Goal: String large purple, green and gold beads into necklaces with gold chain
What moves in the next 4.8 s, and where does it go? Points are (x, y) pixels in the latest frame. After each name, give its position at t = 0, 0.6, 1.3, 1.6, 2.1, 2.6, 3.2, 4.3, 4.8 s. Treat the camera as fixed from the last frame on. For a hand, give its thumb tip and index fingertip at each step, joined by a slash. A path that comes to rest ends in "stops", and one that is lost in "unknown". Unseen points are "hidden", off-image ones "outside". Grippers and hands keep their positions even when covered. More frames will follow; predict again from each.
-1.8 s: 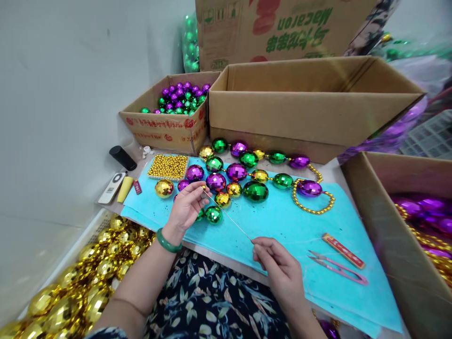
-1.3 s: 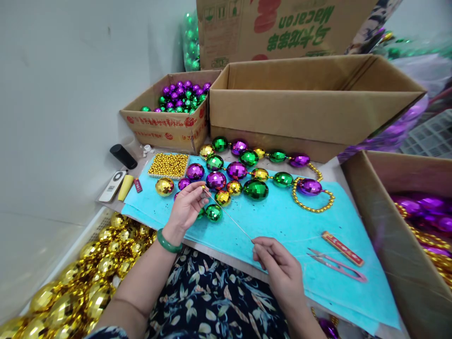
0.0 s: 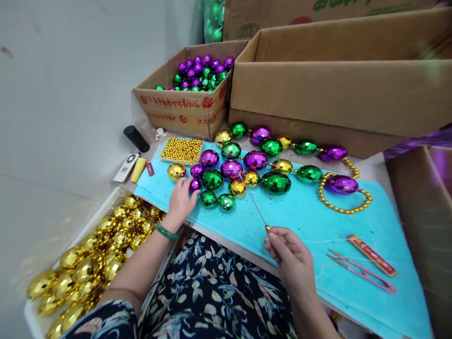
long beading needle: (255, 203) (237, 211) (255, 223) (255, 227) (261, 229) (266, 230) (265, 230) (273, 244) (270, 203)
purple faceted oval bead: (195, 186) (199, 186) (210, 192) (218, 200) (239, 203) (246, 208) (247, 207) (264, 228) (284, 226)
small gold spacer bead: (268, 228) (259, 232) (278, 243) (279, 244) (281, 246) (283, 245) (280, 246) (280, 249) (283, 245)
left hand: (200, 190)/(196, 179) (200, 196)/(195, 178) (211, 203)/(207, 179) (218, 214)/(216, 185) (241, 217)/(238, 187) (248, 226)/(244, 191) (250, 226)/(244, 191) (265, 254)/(270, 212) (190, 151)/(192, 150)
right hand: (269, 232)/(267, 233) (264, 237)/(261, 238) (286, 248)/(283, 250) (286, 248)/(281, 252) (290, 251)/(287, 253) (289, 250)/(286, 251) (286, 249)/(285, 253) (281, 249)/(278, 251) (295, 243)/(294, 244)

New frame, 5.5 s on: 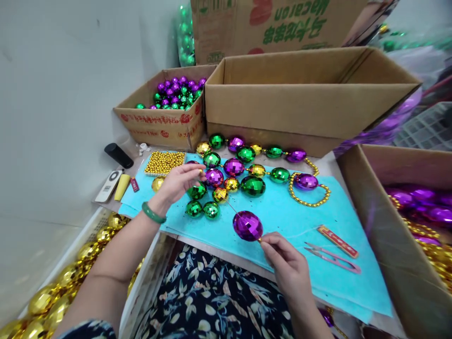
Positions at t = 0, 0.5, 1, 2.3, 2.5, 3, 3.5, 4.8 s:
green faceted oval bead: (211, 209) (211, 209) (211, 209) (213, 190) (212, 190) (214, 192) (230, 202) (228, 204)
small gold spacer bead: (203, 172) (211, 191) (214, 193) (236, 217) (234, 218) (234, 217) (238, 216) (239, 218)
left hand: (200, 170)/(205, 166) (210, 192)/(215, 186) (213, 194)/(218, 187) (208, 184)/(212, 186) (207, 184)/(211, 185) (219, 196)/(207, 185) (239, 213)/(223, 191) (226, 203)/(221, 193)
right hand: (262, 242)/(261, 245) (260, 245)/(258, 248) (262, 244)/(262, 249) (266, 248)/(265, 251) (265, 248)/(264, 253) (265, 247)/(264, 251) (266, 245)/(265, 248) (265, 241)/(264, 236)

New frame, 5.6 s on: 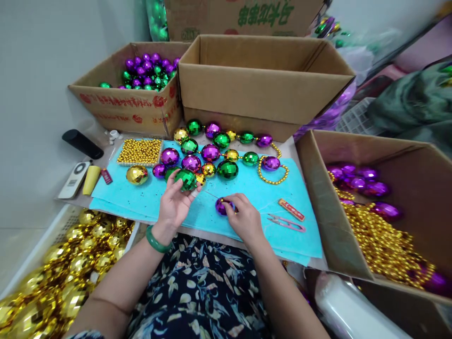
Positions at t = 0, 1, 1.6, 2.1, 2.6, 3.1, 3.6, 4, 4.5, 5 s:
long beading needle: (210, 194) (212, 198) (212, 197) (215, 197) (178, 176) (155, 153) (144, 146) (179, 171) (195, 191) (193, 197)
purple faceted oval bead: (222, 206) (222, 206) (222, 206) (222, 206) (222, 206) (222, 206) (231, 209) (243, 203) (255, 197) (255, 197)
green faceted oval bead: (186, 180) (181, 184) (179, 185) (202, 193) (204, 195) (191, 208) (208, 203) (229, 196) stops
small gold spacer bead: hidden hidden hidden hidden hidden (224, 213) (243, 207) (254, 204) (267, 200) (267, 200)
left hand: (183, 179)/(180, 172) (185, 192)/(180, 172) (181, 192)/(178, 172) (190, 184)/(193, 184) (189, 185)/(193, 182) (178, 180)/(183, 181) (165, 175)/(169, 176) (195, 183)/(198, 185) (195, 190)/(202, 192) (154, 157)/(156, 157)
right hand: (226, 201)/(222, 201) (223, 205)/(222, 206) (222, 204)/(220, 205) (217, 197)/(216, 199) (203, 194)/(196, 195) (237, 214)/(230, 205) (250, 208)/(247, 208) (241, 191)/(237, 189) (198, 197)/(198, 196) (203, 207)/(203, 210)

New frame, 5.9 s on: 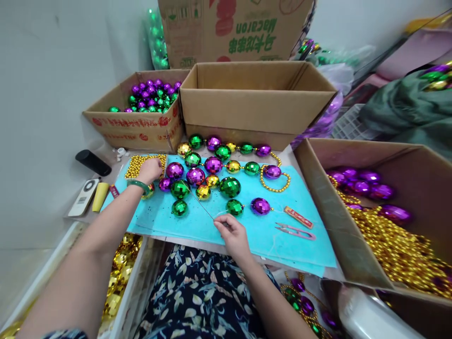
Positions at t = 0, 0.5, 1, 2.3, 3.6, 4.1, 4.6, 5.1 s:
long beading needle: (206, 209) (202, 202) (204, 202) (210, 204) (212, 206) (215, 206) (214, 207) (218, 211)
gold faceted oval bead: (203, 192) (203, 192) (203, 192) (186, 178) (192, 182) (197, 186) (196, 188) (202, 196)
small gold spacer bead: hidden (177, 174) (181, 177) (223, 220) stops
left hand: (160, 170)/(163, 168) (176, 175)/(179, 171) (180, 179)/(180, 170) (178, 173)/(187, 173) (191, 184)/(192, 174) (195, 190)/(195, 173) (193, 195)/(194, 175) (200, 210)/(200, 183)
right hand: (215, 221)/(215, 224) (220, 221)/(217, 220) (221, 219)/(217, 220) (227, 225)/(224, 225) (226, 222)/(224, 222) stops

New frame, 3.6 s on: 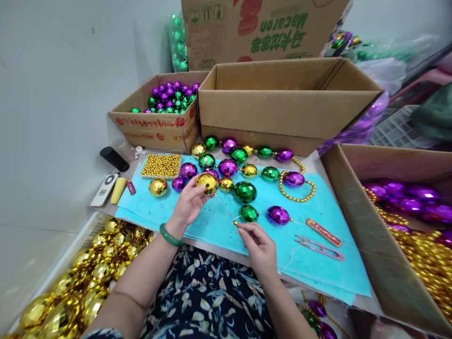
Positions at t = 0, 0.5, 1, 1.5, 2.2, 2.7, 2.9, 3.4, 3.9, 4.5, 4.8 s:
long beading needle: (225, 210) (228, 210) (227, 211) (231, 216) (223, 197) (217, 192) (214, 192) (205, 187) (206, 191) (213, 193) (222, 200)
gold faceted oval bead: (206, 184) (211, 187) (210, 189) (215, 199) (236, 212) (230, 209) (227, 208) (222, 209) (221, 210) (223, 209) (223, 216)
small gold spacer bead: hidden hidden hidden hidden hidden hidden hidden (193, 174) (196, 178) (216, 199) hidden
left hand: (205, 185)/(206, 175) (208, 191)/(210, 175) (206, 197)/(208, 176) (213, 213)/(214, 184) (179, 171)/(179, 166) (172, 171)/(173, 170) (170, 169)/(171, 168) (193, 174)/(197, 170) (195, 177)/(199, 173) (217, 193)/(217, 196) (224, 186)/(225, 189)
right hand: (239, 228)/(237, 228) (241, 226)/(238, 226) (240, 227)/(238, 226) (240, 226)/(238, 226) (243, 227)/(242, 226) (238, 224)/(238, 225) (236, 223)/(236, 224) (234, 225)/(233, 226) (234, 226)/(233, 227) (232, 224)/(233, 222) (230, 215)/(228, 207)

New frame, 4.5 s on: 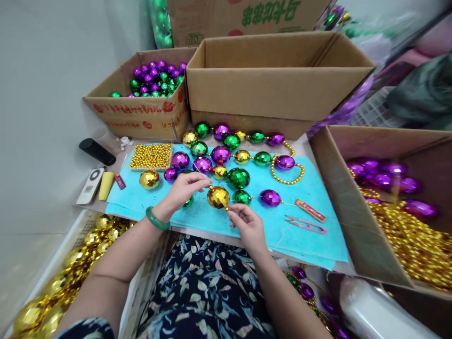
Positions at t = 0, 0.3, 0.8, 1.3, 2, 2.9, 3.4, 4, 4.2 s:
long beading needle: (208, 182) (218, 188) (213, 149) (225, 179) (218, 177) (206, 183) (209, 188) (214, 192) (210, 189)
large purple faceted oval bead: (203, 165) (203, 165) (207, 165) (211, 165) (195, 144) (176, 146) (190, 163) (199, 171) (215, 185)
left hand: (211, 181)/(211, 184) (219, 174)/(220, 176) (220, 156)/(222, 159) (217, 164)/(212, 160) (197, 134)/(192, 133) (165, 138)/(173, 138) (190, 165)/(179, 154) (205, 188)/(189, 158) (214, 198)/(206, 163)
right hand: (227, 210)/(229, 208) (225, 202)/(223, 195) (230, 191)/(228, 190) (233, 191)/(231, 192) (228, 198)/(227, 200) (220, 203)/(222, 208) (218, 200)/(218, 203) (218, 201)/(219, 205) (220, 198)/(221, 204)

